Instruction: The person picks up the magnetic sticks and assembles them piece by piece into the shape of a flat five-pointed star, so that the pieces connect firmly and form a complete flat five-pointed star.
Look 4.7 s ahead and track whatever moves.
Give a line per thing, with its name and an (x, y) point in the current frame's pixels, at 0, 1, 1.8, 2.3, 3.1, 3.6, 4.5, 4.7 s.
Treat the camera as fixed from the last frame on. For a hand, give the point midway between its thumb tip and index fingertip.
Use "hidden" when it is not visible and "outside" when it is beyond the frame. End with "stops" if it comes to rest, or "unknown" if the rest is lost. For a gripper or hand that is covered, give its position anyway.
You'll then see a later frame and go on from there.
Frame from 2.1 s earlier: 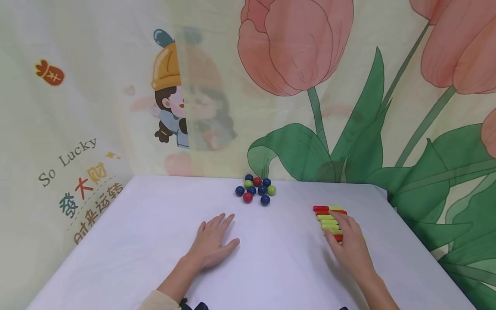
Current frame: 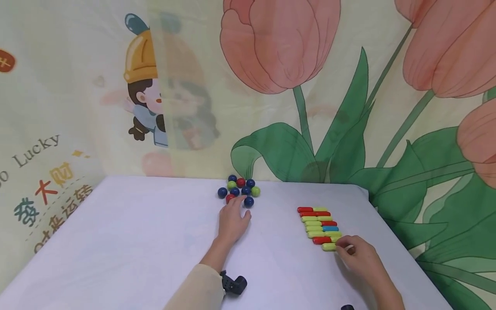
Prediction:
dark blue magnetic ball: (249, 202) (249, 206) (243, 231) (234, 244) stops
yellow-green magnetic stick: (331, 247) (329, 250) (321, 245) (306, 240) (273, 232) (258, 238) (250, 239) (250, 239)
left hand: (247, 204) (249, 205) (242, 231) (234, 243) stops
right hand: (336, 248) (331, 253) (324, 247) (309, 241) (276, 234) (260, 239) (253, 239) (253, 239)

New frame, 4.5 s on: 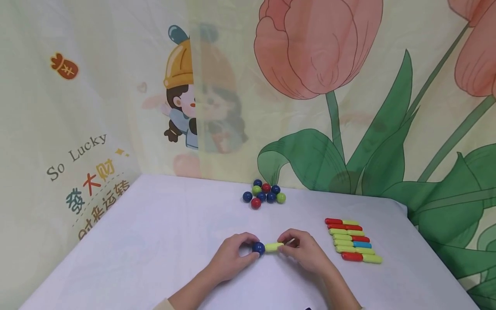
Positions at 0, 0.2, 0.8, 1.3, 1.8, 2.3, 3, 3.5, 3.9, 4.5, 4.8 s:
yellow-green magnetic stick: (274, 246) (274, 247) (273, 245) (262, 236) (256, 232) (254, 230) stops
right hand: (277, 247) (277, 246) (276, 243) (264, 246) (261, 246) (273, 250) (315, 245) (340, 248) (347, 251) (351, 260) (349, 262)

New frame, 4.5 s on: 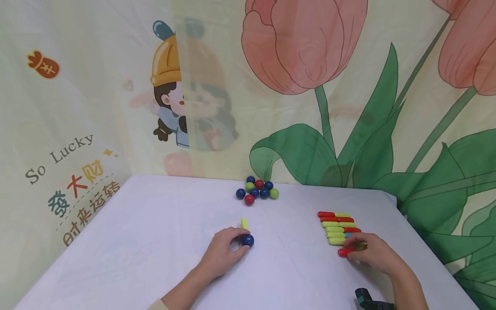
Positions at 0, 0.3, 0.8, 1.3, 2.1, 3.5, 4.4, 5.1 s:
dark blue magnetic ball: (247, 240) (248, 240) (248, 241) (248, 240) (245, 237) (244, 236) (240, 232) (240, 232)
yellow-green magnetic stick: (244, 225) (244, 225) (245, 225) (244, 225) (241, 223) (241, 221) (238, 217) (237, 217)
red magnetic stick: (346, 251) (345, 251) (337, 245) (311, 234) (270, 231) (259, 236) (255, 234) (254, 233)
left hand: (248, 241) (248, 241) (249, 241) (249, 241) (246, 238) (245, 237) (240, 233) (240, 232)
right hand: (344, 252) (342, 254) (333, 247) (308, 239) (267, 235) (259, 240) (275, 210) (278, 194)

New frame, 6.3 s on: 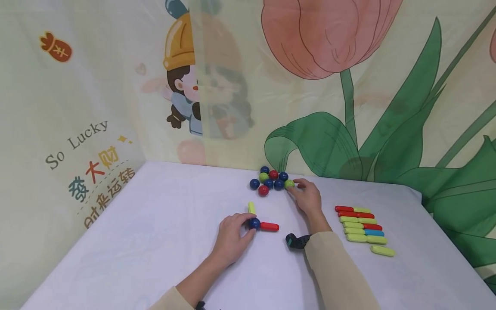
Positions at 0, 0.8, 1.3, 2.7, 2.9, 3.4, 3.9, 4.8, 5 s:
green magnetic ball: (289, 184) (292, 187) (297, 189) (293, 224) (292, 228) (288, 229) stops
right hand: (292, 185) (293, 187) (298, 187) (289, 222) (289, 227) (286, 230) (284, 229) (288, 225) (292, 222)

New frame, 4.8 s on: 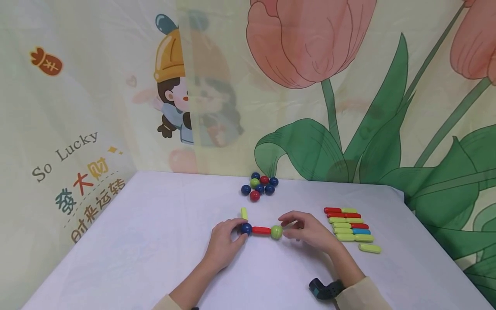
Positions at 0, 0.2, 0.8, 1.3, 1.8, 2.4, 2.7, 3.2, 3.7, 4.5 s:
yellow-green magnetic stick: (370, 249) (370, 249) (370, 249) (370, 249) (370, 249) (370, 249) (370, 248) (371, 244) (371, 226) (351, 194)
right hand: (279, 227) (283, 225) (312, 218) (337, 223) (364, 235) (374, 244) (373, 249) (375, 247) (371, 229) (357, 192)

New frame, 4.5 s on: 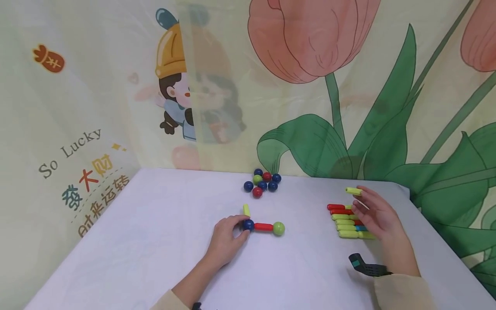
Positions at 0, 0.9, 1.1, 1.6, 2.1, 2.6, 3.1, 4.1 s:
yellow-green magnetic stick: (354, 191) (323, 197) (314, 202) (299, 209) (292, 214) (288, 217) stops
right hand: (361, 189) (328, 193) (318, 196) (302, 202) (295, 206) (291, 209) stops

